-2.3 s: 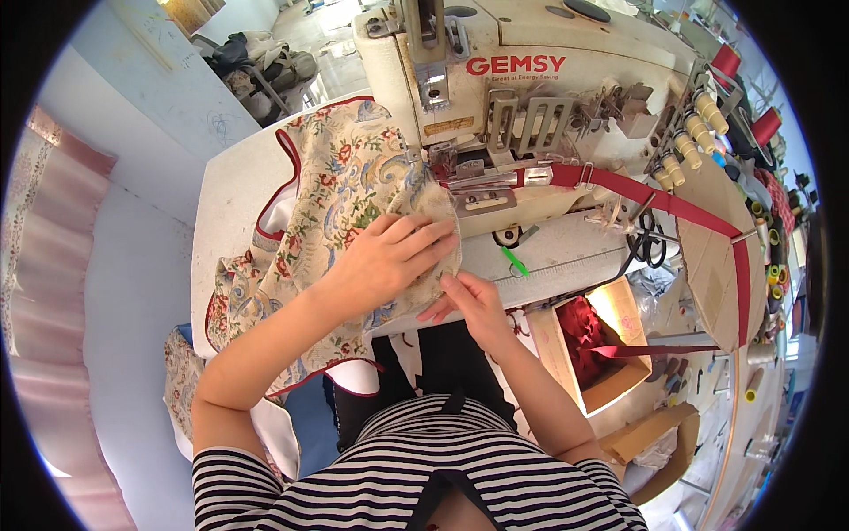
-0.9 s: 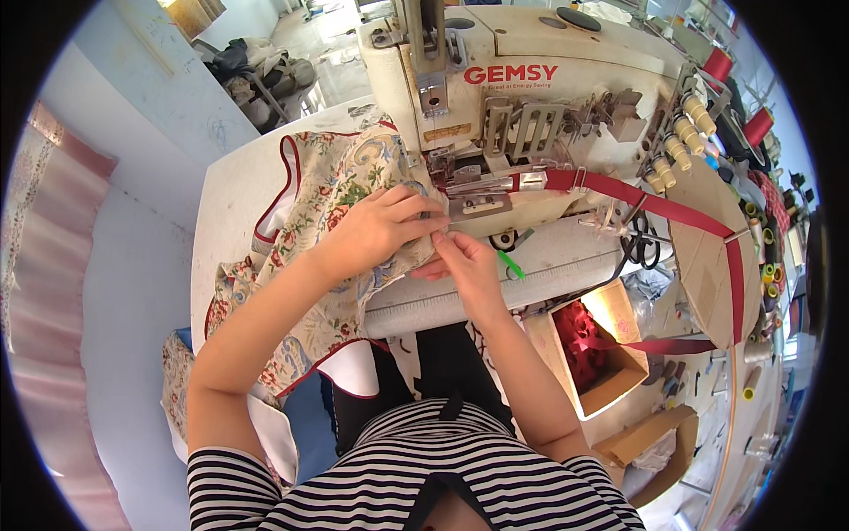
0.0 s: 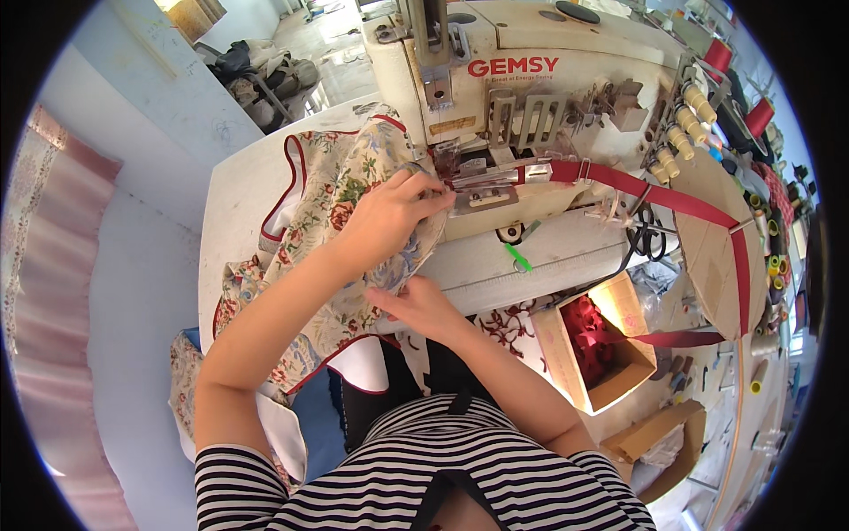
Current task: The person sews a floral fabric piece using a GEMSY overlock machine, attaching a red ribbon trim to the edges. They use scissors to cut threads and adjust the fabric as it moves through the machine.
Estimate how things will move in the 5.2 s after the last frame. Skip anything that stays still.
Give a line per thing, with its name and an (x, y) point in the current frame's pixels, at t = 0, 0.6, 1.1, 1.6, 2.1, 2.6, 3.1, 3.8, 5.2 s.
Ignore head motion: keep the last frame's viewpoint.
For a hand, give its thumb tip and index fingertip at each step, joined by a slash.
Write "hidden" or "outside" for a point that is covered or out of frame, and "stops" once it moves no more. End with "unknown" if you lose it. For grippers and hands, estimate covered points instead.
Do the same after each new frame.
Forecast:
floral garment with red trim: (325, 232) (360, 287) (377, 298) (378, 277) (403, 275) (362, 260) (365, 275) (367, 275) (371, 262)
black-handled scissors: (645, 232) (645, 232) (645, 232) (645, 232) (645, 232) (645, 232) (644, 231) (498, 328) (652, 236)
short red ribbon scrap: hidden hidden hidden hidden hidden hidden (480, 250) (502, 261) (486, 234)
left hand: (411, 215)/(452, 198) (413, 210)/(451, 195) (409, 210)/(451, 196) (383, 145)/(387, 137) (412, 265)/(413, 243) (399, 362)/(407, 340) (439, 349)/(443, 326) (449, 342)/(459, 326) (438, 340)/(435, 324)
right hand: (371, 292)/(374, 292) (406, 318)/(394, 307) (450, 308)/(435, 316) (460, 294)/(457, 314) (450, 318)/(447, 332) (530, 331)/(526, 325) (642, 234)/(651, 240) (495, 361)/(512, 325) (631, 255)/(635, 247)

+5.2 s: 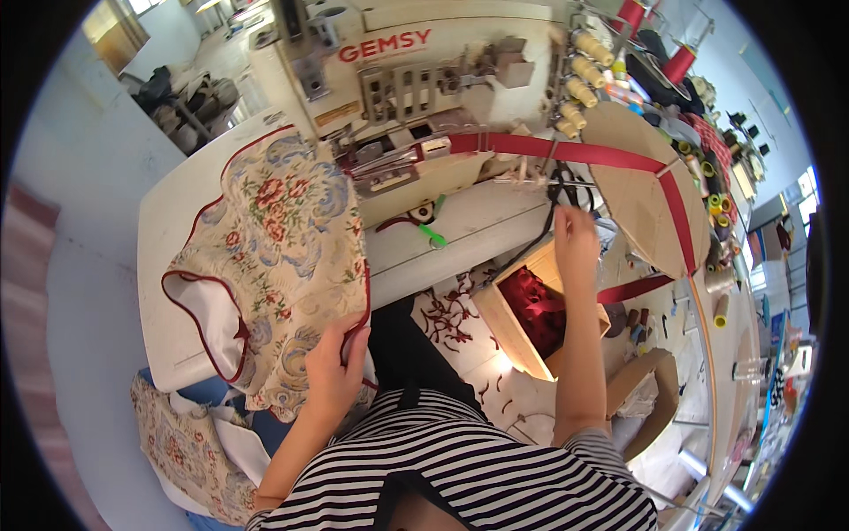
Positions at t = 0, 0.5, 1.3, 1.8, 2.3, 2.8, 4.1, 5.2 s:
green-handled pointed tool: (432, 235) (432, 235) (432, 235) (432, 235) (432, 235) (432, 235) (455, 251) (396, 226)
left hand: (364, 332)/(358, 317) (360, 329)/(353, 307) (363, 329)/(359, 310) (367, 328)/(362, 309) (369, 326)/(366, 309) (366, 324)/(369, 309) (393, 296)/(405, 284) (373, 270)/(377, 253)
right hand: (554, 216)/(558, 208) (396, 292)/(393, 257) (462, 286)/(461, 272) (621, 149)/(620, 146) (601, 157)/(597, 141) (456, 243)/(464, 237) (458, 257)/(460, 248) (393, 230)/(384, 201)

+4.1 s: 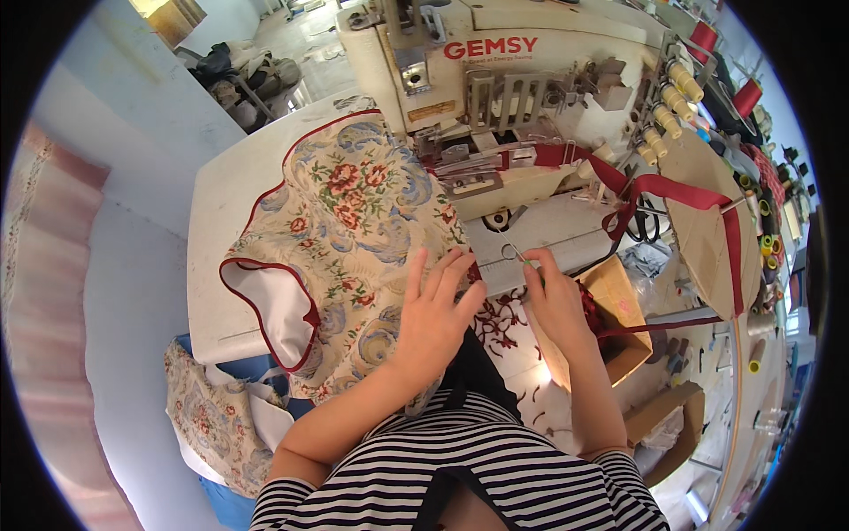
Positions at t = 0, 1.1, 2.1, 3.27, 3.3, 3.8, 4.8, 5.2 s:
floral garment with red trim: (352, 255) (342, 252) (337, 257) stops
green-handled pointed tool: (527, 263) (476, 232) (472, 220) (476, 218) stops
left hand: (463, 301)/(477, 291) (446, 273)/(454, 257) (447, 270)/(453, 256) (443, 256)/(448, 243) (442, 255)/(448, 242) (442, 253)/(449, 242) (439, 245)/(442, 232) (441, 238)/(441, 228)
right hand: (528, 269)/(530, 260) (471, 236)/(465, 204) (466, 225)/(461, 196) (471, 227)/(463, 200) (471, 227)/(463, 200) (472, 221)/(464, 200) (464, 216)/(460, 199) (459, 212)/(456, 196)

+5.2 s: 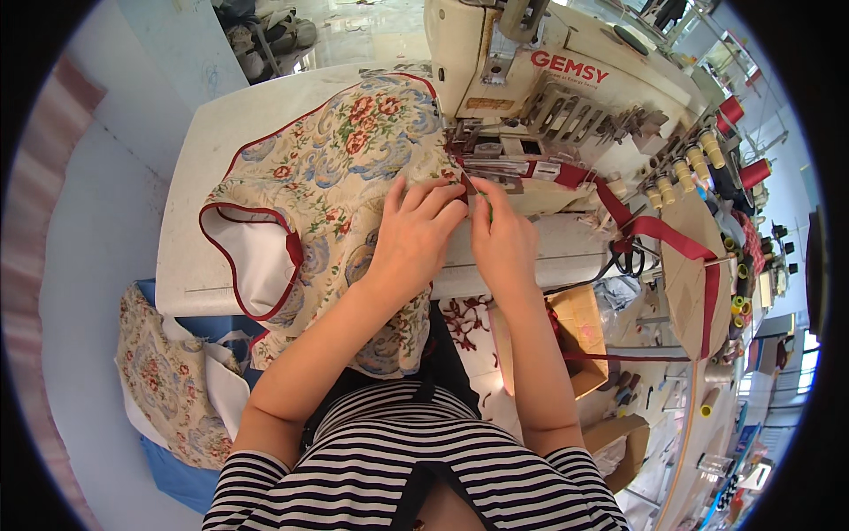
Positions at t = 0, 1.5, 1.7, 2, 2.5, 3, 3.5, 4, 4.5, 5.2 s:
floral garment with red trim: (338, 212) (334, 198) (373, 225) (375, 228) (367, 222) (346, 223) (337, 229) (340, 222) stops
black-handled scissors: (627, 256) (627, 256) (627, 256) (627, 256) (627, 256) (627, 256) (625, 253) (620, 275) (519, 301) (463, 172)
green-handled pointed tool: (487, 207) (476, 215) (457, 216) (447, 211) (527, 265) (520, 248) (514, 231) stops
left hand: (453, 221)/(457, 211) (417, 143)/(419, 134) (428, 126)/(424, 108) (433, 133)/(431, 113) (417, 75)/(407, 73) (386, 85)/(381, 85) (376, 80)/(375, 84) (380, 81)/(375, 82) (354, 81)/(352, 83) (346, 87)/(341, 84)
right hand: (477, 200)/(476, 184) (459, 208)/(456, 176) (437, 207)/(437, 171) (429, 201)/(430, 168) (514, 272)/(521, 255) (503, 237)/(501, 228) (624, 268)/(630, 262) (613, 277)/(610, 296) (508, 345)/(495, 334) (457, 188)/(447, 211)

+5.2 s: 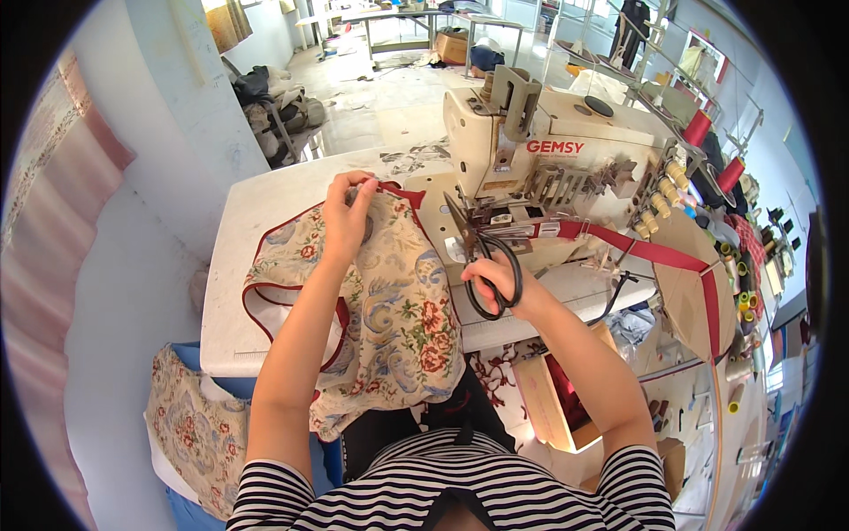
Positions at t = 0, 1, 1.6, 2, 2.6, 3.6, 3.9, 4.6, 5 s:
floral garment with red trim: (371, 299) (276, 251) (341, 168) hidden hidden hidden hidden hidden hidden
floral garment with white lining: (196, 427) (196, 427) (196, 427) (177, 464) (119, 350) (183, 139) (268, 183) (294, 300) (320, 303)
black-handled scissors: (478, 252) (629, 286) (643, 262) (640, 267) (632, 277) stops
left hand: (372, 183)/(367, 180) (232, 142)/(231, 136) (178, 416)/(188, 420) (238, 464)/(229, 466) unknown
right hand: (474, 264)/(467, 284) (628, 285)/(641, 289) (645, 261)/(652, 256) (638, 277)/(649, 264) (449, 334)/(432, 318) (339, 139)/(302, 85) (364, 348)/(364, 320) (315, 372)/(305, 359) (283, 385)/(298, 363)

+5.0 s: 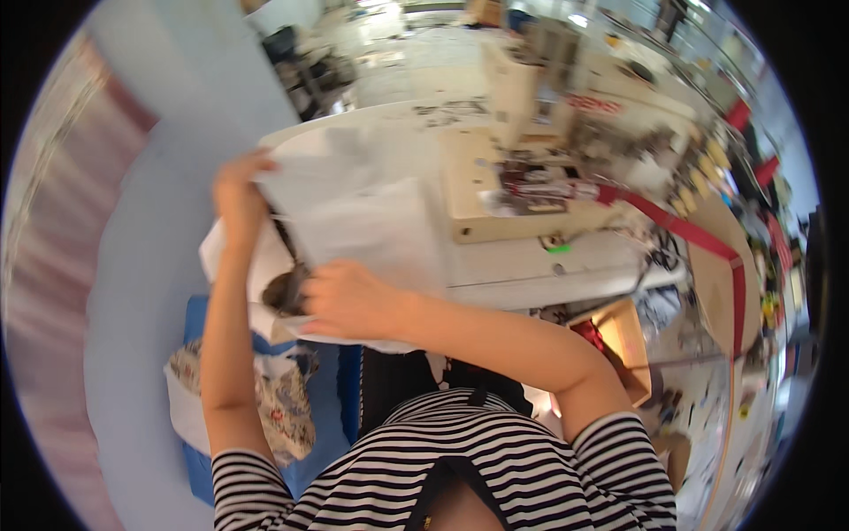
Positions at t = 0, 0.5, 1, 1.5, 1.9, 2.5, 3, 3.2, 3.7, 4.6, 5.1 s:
floral garment with white lining: (352, 239) (402, 242) (389, 226) (403, 234) (399, 229) (419, 242) (416, 237) (436, 248) (416, 226) (403, 219) (401, 210)
left hand: (248, 185)/(266, 164) (460, 164)/(472, 149) (482, 205)/(495, 194) (494, 201)/(495, 191) (491, 198)/(492, 190) (483, 189)/(486, 177) (512, 278)/(512, 265) (461, 208)/(465, 167) (453, 171)/(457, 147) (478, 211)/(485, 197) (452, 253)/(440, 243)
right hand: (306, 331)/(323, 308) (517, 272)/(515, 265) (494, 236)/(489, 253) (526, 222)/(509, 230) (523, 223)/(509, 236) (515, 224)/(503, 238) (508, 267)/(499, 276) (514, 279)/(502, 275) (505, 253)/(488, 242) (495, 261)/(480, 253) (495, 253)/(482, 260)

